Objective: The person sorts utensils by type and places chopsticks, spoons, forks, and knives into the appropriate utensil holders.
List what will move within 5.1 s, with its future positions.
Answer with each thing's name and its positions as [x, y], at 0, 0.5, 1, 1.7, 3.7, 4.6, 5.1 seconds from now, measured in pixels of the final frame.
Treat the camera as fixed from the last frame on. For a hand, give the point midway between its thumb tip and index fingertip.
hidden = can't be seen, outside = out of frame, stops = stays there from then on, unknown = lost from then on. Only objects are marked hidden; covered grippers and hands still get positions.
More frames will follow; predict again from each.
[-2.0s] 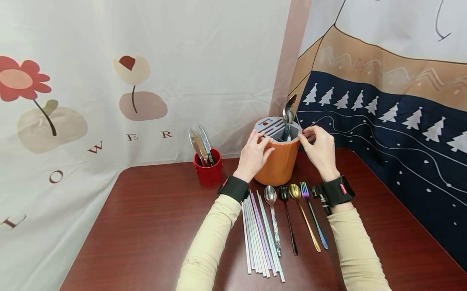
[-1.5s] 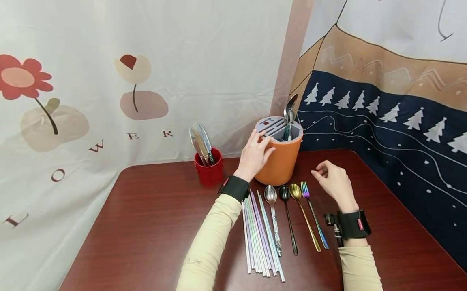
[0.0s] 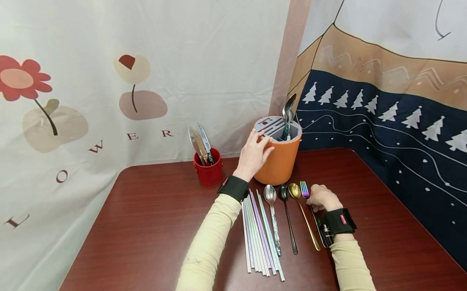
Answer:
iridescent rainbow fork: [314, 213] [314, 213] [315, 201] [324, 168] [297, 119] stops
right hand: [312, 206] [312, 204] [315, 192] [331, 163] [301, 119] [299, 123] [304, 130]

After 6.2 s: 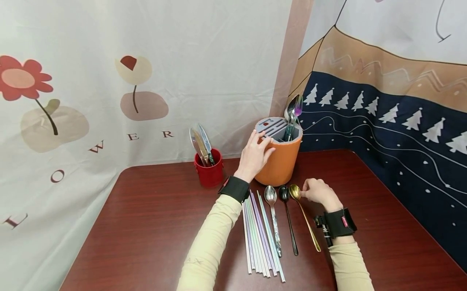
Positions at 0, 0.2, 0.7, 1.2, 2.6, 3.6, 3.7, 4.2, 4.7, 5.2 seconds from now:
gold spoon: [305, 217] [305, 217] [305, 217] [308, 206] [340, 140] [314, 118] [309, 120] [300, 121] [295, 122] [295, 122]
right hand: [304, 196] [302, 206] [302, 211] [308, 200] [343, 137] [318, 113] [314, 114] [303, 120] [296, 123] [298, 124]

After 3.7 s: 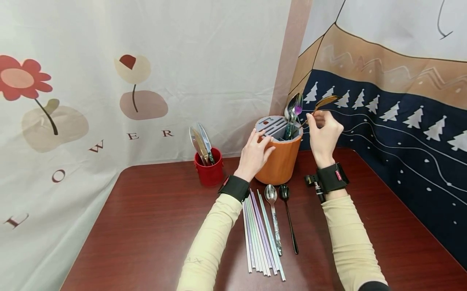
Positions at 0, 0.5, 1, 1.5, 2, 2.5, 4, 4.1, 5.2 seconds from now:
gold spoon: [309, 119] [300, 120] [295, 121] stops
right hand: [314, 112] [303, 119] [296, 122] [298, 123] [299, 126] [304, 136] [291, 197] [291, 199] [291, 214]

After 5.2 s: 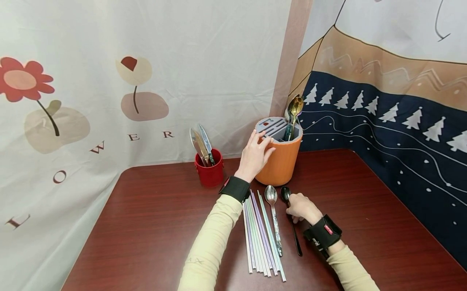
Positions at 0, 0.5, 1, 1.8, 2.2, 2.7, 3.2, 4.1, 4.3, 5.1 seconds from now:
black spoon: [293, 221] [293, 220] [294, 210] [297, 190] [305, 174] [327, 138] [317, 122] [302, 123] stops
right hand: [291, 215] [292, 213] [294, 206] [299, 187] [308, 172] [329, 133] [324, 116] [305, 124] stops

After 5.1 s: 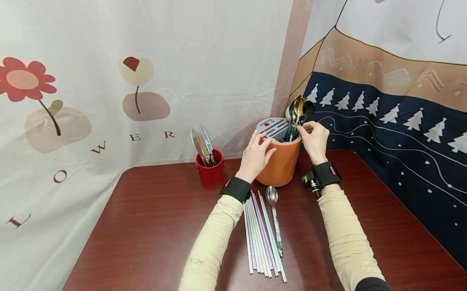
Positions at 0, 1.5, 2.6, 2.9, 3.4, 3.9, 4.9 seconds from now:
silver spoon with patterned handle: [276, 221] [276, 221] [275, 220] [276, 221] [278, 223] [281, 218] [308, 169]
right hand: [303, 125] [293, 167] [274, 213] [276, 214] [278, 216] [280, 212] [313, 167]

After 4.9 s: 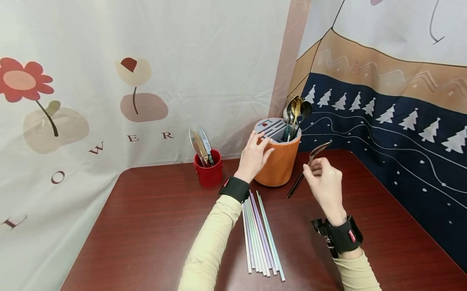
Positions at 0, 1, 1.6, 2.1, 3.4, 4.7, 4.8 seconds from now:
silver spoon with patterned handle: [306, 169] [329, 123] [301, 121] [298, 121] [290, 132] stops
left hand: [274, 145] [275, 145] [275, 145] [275, 145] [275, 145] [252, 168] [249, 182]
right hand: [310, 167] [331, 121] [305, 120] [300, 121] [295, 136] [291, 145] [291, 145]

